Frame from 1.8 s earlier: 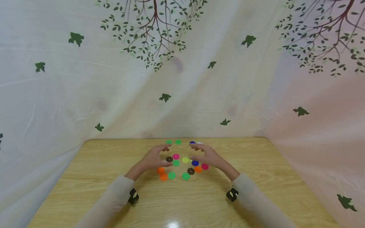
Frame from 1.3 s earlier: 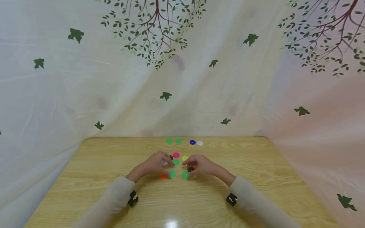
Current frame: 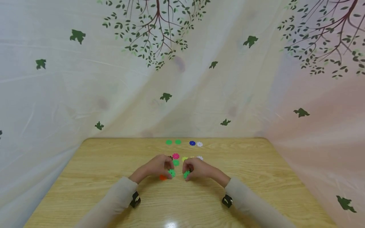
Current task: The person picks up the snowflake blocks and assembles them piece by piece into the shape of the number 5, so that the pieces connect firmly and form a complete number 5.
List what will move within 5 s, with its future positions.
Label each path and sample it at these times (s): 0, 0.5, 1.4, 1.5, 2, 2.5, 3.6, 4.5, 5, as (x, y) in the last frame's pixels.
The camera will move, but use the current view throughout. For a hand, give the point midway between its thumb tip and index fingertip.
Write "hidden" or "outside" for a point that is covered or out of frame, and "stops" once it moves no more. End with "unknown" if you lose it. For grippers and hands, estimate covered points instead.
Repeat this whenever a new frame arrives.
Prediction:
green snowflake block: (172, 173) (175, 167) (176, 149) (176, 148) stops
green snowflake block: (186, 174) (186, 170) (184, 149) (184, 147) (183, 145) (184, 144) (185, 145) (185, 145) (183, 146)
left hand: (173, 174) (175, 165) (176, 147) (176, 146) (178, 144) stops
right hand: (185, 176) (186, 168) (185, 148) (185, 147) (185, 144) (186, 145) (186, 146) stops

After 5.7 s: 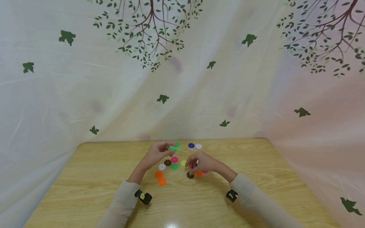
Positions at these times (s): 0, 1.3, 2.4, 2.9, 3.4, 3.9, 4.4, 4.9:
brown snowflake block: (190, 175) (189, 174) (187, 149) (186, 149) stops
right hand: (189, 170) (188, 173) (188, 147) (187, 148) stops

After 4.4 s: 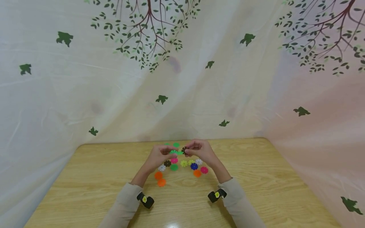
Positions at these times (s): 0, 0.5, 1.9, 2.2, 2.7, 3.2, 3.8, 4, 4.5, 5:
green snowflake block: (179, 153) (178, 152) (176, 150) (175, 149) stops
orange snowflake block: (197, 173) (197, 173) (197, 173) (195, 174) (195, 173) (194, 173) (192, 173) (190, 171) (190, 166) (190, 149)
left hand: (178, 153) (178, 151) (175, 150) (174, 149) stops
right hand: (186, 149) (185, 148) (194, 168) (196, 173) (197, 175) (195, 174) (192, 174) (190, 172) (190, 164) (190, 148)

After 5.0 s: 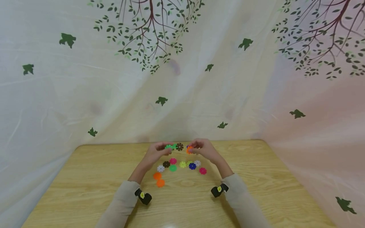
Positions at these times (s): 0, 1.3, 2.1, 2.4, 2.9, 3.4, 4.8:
orange snowflake block: (189, 150) (187, 146) (185, 147) (183, 148) (182, 148) stops
right hand: (189, 149) (187, 145) (185, 147) (184, 148) stops

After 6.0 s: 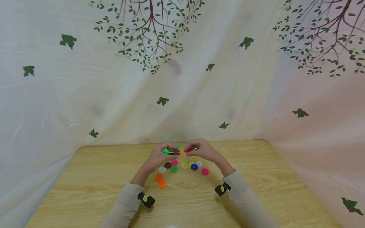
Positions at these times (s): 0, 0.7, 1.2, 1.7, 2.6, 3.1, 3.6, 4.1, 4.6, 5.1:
pink snowflake block: (205, 172) (205, 172) (204, 171) (203, 172) (201, 171) (196, 161) (189, 150) (187, 146) (185, 146) (184, 147)
left hand: (179, 153) (178, 153) (178, 153) (178, 153) (177, 152) (177, 152) (177, 150) (175, 148) stops
right hand: (186, 153) (200, 165) (203, 171) (203, 173) (201, 173) (195, 161) (188, 149) (187, 144) stops

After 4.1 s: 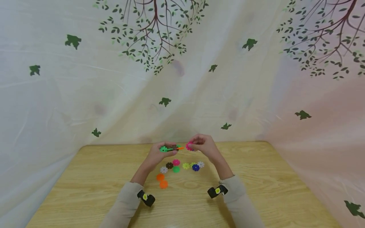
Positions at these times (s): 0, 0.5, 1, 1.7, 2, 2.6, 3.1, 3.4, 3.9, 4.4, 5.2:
green snowflake block: (164, 149) (163, 148) (163, 148) (162, 148) (162, 148) (162, 149) (163, 149) (164, 149) (165, 150) (164, 150) (167, 163)

